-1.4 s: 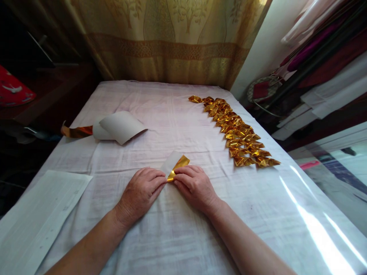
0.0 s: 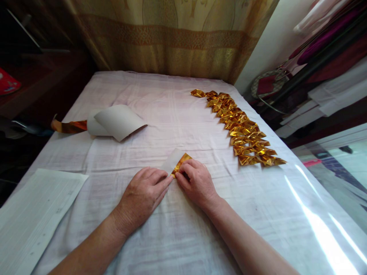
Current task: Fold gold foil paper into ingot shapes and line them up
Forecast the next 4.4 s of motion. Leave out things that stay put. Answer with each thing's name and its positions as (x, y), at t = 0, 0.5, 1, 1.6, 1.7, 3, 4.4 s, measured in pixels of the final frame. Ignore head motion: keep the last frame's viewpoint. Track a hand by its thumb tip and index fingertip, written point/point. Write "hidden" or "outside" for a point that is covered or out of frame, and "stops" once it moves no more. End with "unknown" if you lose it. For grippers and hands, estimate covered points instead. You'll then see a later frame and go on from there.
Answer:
gold foil paper with white backing: (177, 163) (177, 163) (176, 167) (176, 165) (176, 166) (173, 170) (168, 169)
left hand: (168, 187)/(175, 179) (168, 186)/(174, 180) (164, 188)/(170, 182) (163, 187)/(170, 182) (165, 187)/(170, 182) (166, 181)/(167, 172) (166, 188)/(173, 177)
right hand: (177, 172)/(179, 177) (175, 174)/(177, 174) (182, 173)/(179, 176) (185, 173)/(181, 176) (190, 171)/(184, 174) (188, 177)/(178, 169) (176, 172)/(180, 176)

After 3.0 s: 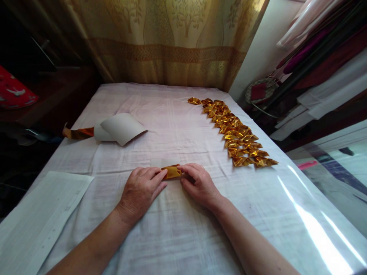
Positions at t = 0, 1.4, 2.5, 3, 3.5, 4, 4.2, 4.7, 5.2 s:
gold foil paper with white backing: (171, 171) (166, 171) (165, 173) (166, 174) (165, 173) (166, 174) (164, 176) (165, 177) (167, 179)
left hand: (165, 181)/(166, 173) (165, 188)/(172, 178) (165, 187)/(172, 179) (166, 189)/(172, 179) (166, 190)/(172, 180) (161, 186)/(168, 180) (156, 179)/(159, 172) (159, 184)/(160, 176) (163, 187)/(162, 180)
right hand: (186, 178)/(176, 170) (174, 173)/(178, 177) (175, 173)/(179, 176) (177, 172)/(176, 174) (174, 173)/(175, 173) (172, 175)/(173, 177) (171, 180)/(171, 177) (171, 187)/(171, 177) (172, 182)/(171, 177)

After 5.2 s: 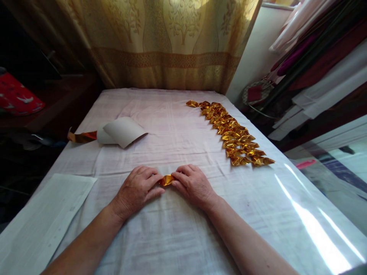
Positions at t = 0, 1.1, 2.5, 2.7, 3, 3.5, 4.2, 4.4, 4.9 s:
gold foil paper with white backing: (167, 180) (167, 176) (164, 176) (169, 175) (173, 175) (169, 176) (171, 176) (174, 177) (175, 179)
left hand: (164, 187)/(163, 180) (159, 177)/(158, 175) (158, 176)/(155, 179) (158, 176)/(155, 179) (172, 194)/(175, 176) (157, 200)/(162, 180) (165, 180)/(165, 172) (169, 181)/(172, 172) (168, 181)/(173, 176)
right hand: (172, 182)/(172, 177) (176, 174)/(178, 178) (166, 191)/(165, 170) (175, 189)/(174, 169) unknown

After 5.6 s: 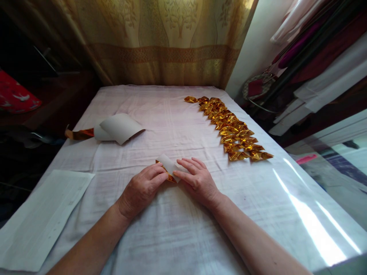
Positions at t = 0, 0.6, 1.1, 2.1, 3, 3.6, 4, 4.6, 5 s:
left hand: (164, 179)/(170, 177) (167, 183)/(167, 181) (169, 183)/(166, 182) (170, 184)/(166, 184) (169, 184)/(165, 183) (167, 185)/(165, 185) (161, 180)/(167, 175) (165, 182)/(169, 173) (168, 188)/(170, 176)
right hand: (181, 176)/(173, 174) (174, 185)/(172, 185) (175, 180)/(173, 180) (172, 177)/(173, 179) (173, 177)/(173, 176) (185, 167)/(176, 159) (186, 170)/(176, 163) (177, 174)/(172, 175) (178, 171)/(174, 173)

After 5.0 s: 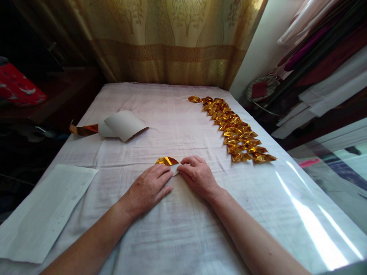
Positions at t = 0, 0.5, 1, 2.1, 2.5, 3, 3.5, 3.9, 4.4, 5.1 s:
gold foil paper with white backing: (170, 164) (170, 165) (169, 164) (170, 165) (170, 165) (169, 166) (170, 166) (168, 166) (163, 168) (164, 168)
left hand: (171, 186)/(173, 174) (171, 187)/(174, 176) (171, 189)/(176, 172) (171, 187)/(174, 172) (170, 188)/(176, 177) (167, 187)/(173, 182) (165, 183)/(170, 181) (164, 183)/(169, 179) (146, 172)/(145, 174) (159, 178)/(162, 172)
right hand: (181, 170)/(177, 171) (179, 171)/(177, 171) (177, 169)/(177, 169) (179, 167)/(178, 167) (180, 166)/(178, 167) (173, 171)/(177, 166) (179, 166)/(177, 160) (175, 170)/(169, 168) (172, 175)/(169, 170) (171, 179)/(168, 169)

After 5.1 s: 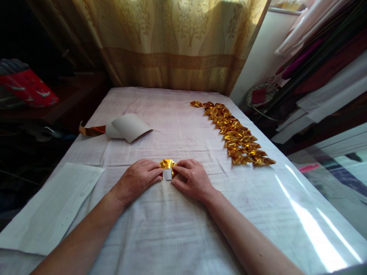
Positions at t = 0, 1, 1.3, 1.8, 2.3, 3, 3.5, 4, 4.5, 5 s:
gold foil paper with white backing: (167, 169) (167, 165) (167, 165) (169, 165) (167, 164) (168, 165) (163, 166) (167, 165) (168, 162) (169, 146)
left hand: (163, 178)/(165, 173) (159, 168)/(158, 169) (158, 167)/(158, 166) (158, 167)/(163, 165) (158, 168)/(163, 163) (161, 179)/(165, 165) (158, 176)/(163, 163) (158, 172)/(162, 164) (160, 165)/(162, 163) (162, 143)/(162, 149)
right hand: (174, 179)/(171, 170) (177, 167)/(176, 171) (177, 165)/(176, 166) (179, 163)/(176, 162) (169, 176)/(170, 160) (171, 177)/(172, 161) (163, 182)/(162, 163) (173, 179)/(172, 163) (177, 166)/(173, 160) (176, 145)/(173, 149)

